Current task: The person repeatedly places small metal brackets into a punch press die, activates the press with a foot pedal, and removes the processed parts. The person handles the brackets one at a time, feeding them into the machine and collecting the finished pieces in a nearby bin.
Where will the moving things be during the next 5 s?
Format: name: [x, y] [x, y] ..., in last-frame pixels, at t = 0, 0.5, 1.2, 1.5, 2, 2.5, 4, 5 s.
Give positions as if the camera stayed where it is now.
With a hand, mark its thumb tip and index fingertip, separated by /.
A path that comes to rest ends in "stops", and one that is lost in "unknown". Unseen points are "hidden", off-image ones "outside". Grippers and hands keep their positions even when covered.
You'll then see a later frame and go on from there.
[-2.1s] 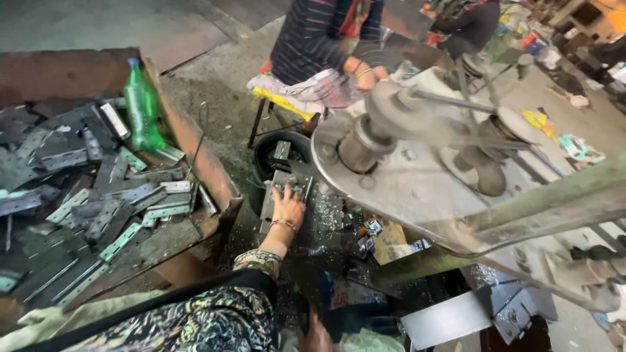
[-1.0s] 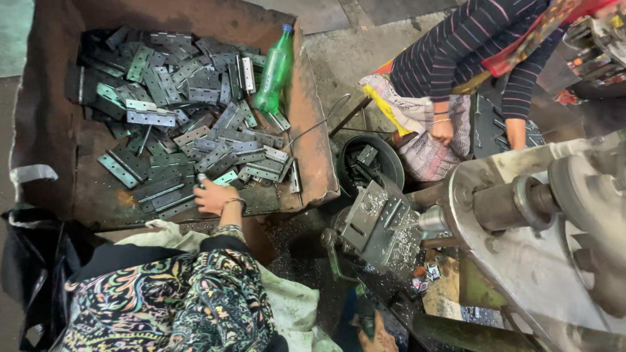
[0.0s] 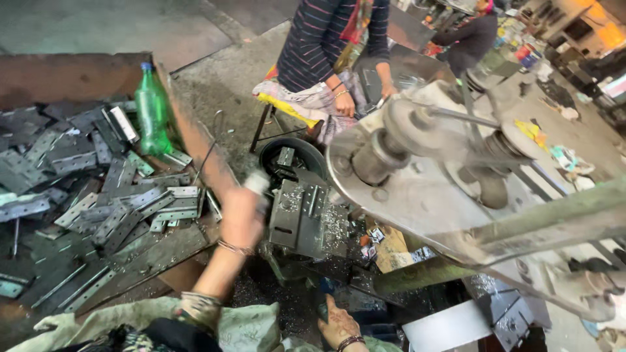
steel hinge with holes: [256, 185] [296, 239] [304, 224] [305, 221] [306, 224] [306, 219] [310, 199] [298, 242]
dark machine lever handle: [321, 306] [313, 299] [311, 308] [307, 320] [314, 307] [309, 317] [304, 323] [315, 299]
left hand: [254, 209]/[263, 201] [294, 254]/[299, 238] [305, 250]/[300, 243] [305, 247]/[300, 243] [308, 249]/[303, 243] [304, 245]/[298, 243] [308, 213]/[306, 208] [295, 259]/[297, 249]
right hand: [320, 322]/[330, 294] [310, 318]/[322, 289] [311, 328]/[323, 300] [305, 336]/[322, 306] [313, 327]/[325, 301] [306, 332]/[321, 302] [298, 338]/[317, 307] [312, 311]/[325, 289]

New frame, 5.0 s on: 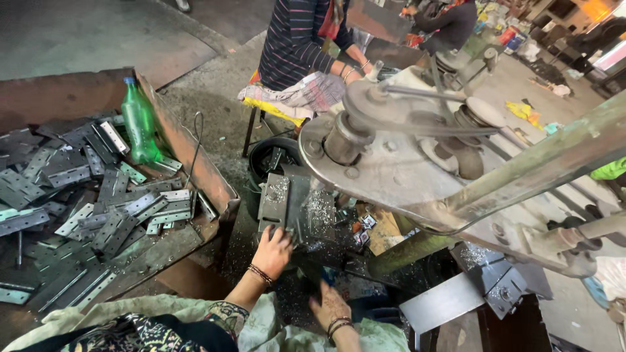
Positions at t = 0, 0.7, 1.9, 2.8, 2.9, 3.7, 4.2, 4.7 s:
steel hinge with holes: [291, 235] [293, 224] [298, 204] [297, 197] [298, 193] [298, 187] stops
steel hinge with holes: [113, 238] [113, 238] [113, 238] [113, 238] [113, 238] [113, 238] [126, 231] [158, 198]
dark machine lever handle: [314, 288] hidden [304, 313] [315, 301] [312, 304] [331, 293] [339, 298] [329, 297]
left hand: [289, 251]/[290, 240] [286, 229]/[283, 216] [292, 225]/[292, 217] [292, 223]/[292, 214] [294, 219]/[293, 209] [160, 217]/[148, 209] [136, 238]/[107, 222] [172, 199]/[139, 194]
right hand: [312, 300]/[323, 278] [304, 253]/[304, 232] [302, 326]/[318, 297] [313, 321]/[324, 292] [311, 321]/[323, 292] [329, 304]/[338, 276] [332, 301]/[336, 271] [327, 312]/[333, 281]

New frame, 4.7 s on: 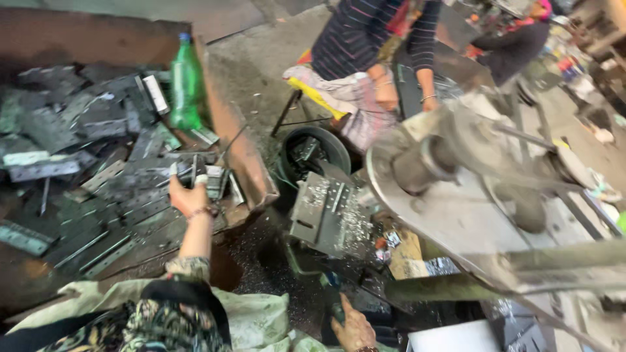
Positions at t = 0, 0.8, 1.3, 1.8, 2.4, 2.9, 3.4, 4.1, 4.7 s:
steel hinge with holes: [191, 171] [322, 225] [324, 220] [324, 216] [325, 212] [332, 196] [334, 196] [335, 193] [321, 232]
dark machine lever handle: [336, 306] [319, 294] [318, 302] [315, 302] [316, 303] [308, 312] [310, 308] [309, 311] [321, 291]
left hand: [203, 173]/[171, 161] [315, 249]/[318, 236] [323, 244]/[320, 231] [317, 230]/[321, 213] [318, 224]/[319, 212] [323, 216]/[321, 207] [326, 207]/[326, 198] [325, 203]/[325, 194] [310, 251]/[309, 235]
right hand: [332, 322]/[344, 291] [316, 315]/[331, 284] [316, 327]/[330, 296] [311, 321]/[327, 295] [312, 326]/[328, 300] [303, 331]/[325, 299] [303, 325]/[322, 301] [299, 317]/[323, 292] [317, 310]/[332, 286]

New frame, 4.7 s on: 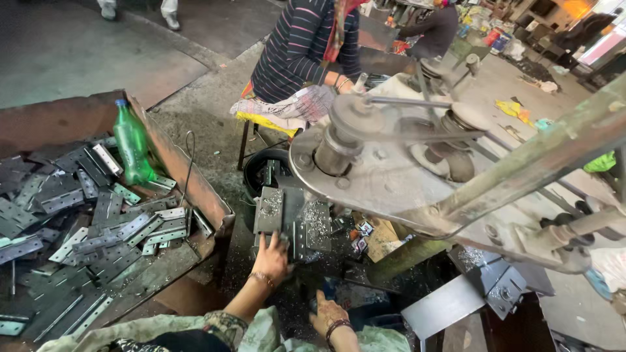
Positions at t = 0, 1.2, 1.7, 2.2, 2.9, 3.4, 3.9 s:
steel hinge with holes: [291, 241] [292, 234] [290, 225] [292, 217] [292, 206] stops
dark machine lever handle: [311, 298] hidden [305, 320] [308, 321] [306, 322] [309, 323] [328, 304]
left hand: [289, 262]/[285, 248] [290, 253]/[286, 242] [291, 249]/[289, 239] [290, 236]/[290, 223] [288, 226]/[286, 219] [293, 219]/[291, 209] [222, 213]/[222, 201]
right hand: [311, 316]/[321, 290] [302, 264]/[300, 248] [300, 329]/[313, 302] [304, 330]/[318, 298] [300, 334]/[314, 302] [306, 342]/[319, 307] [325, 318]/[333, 286]

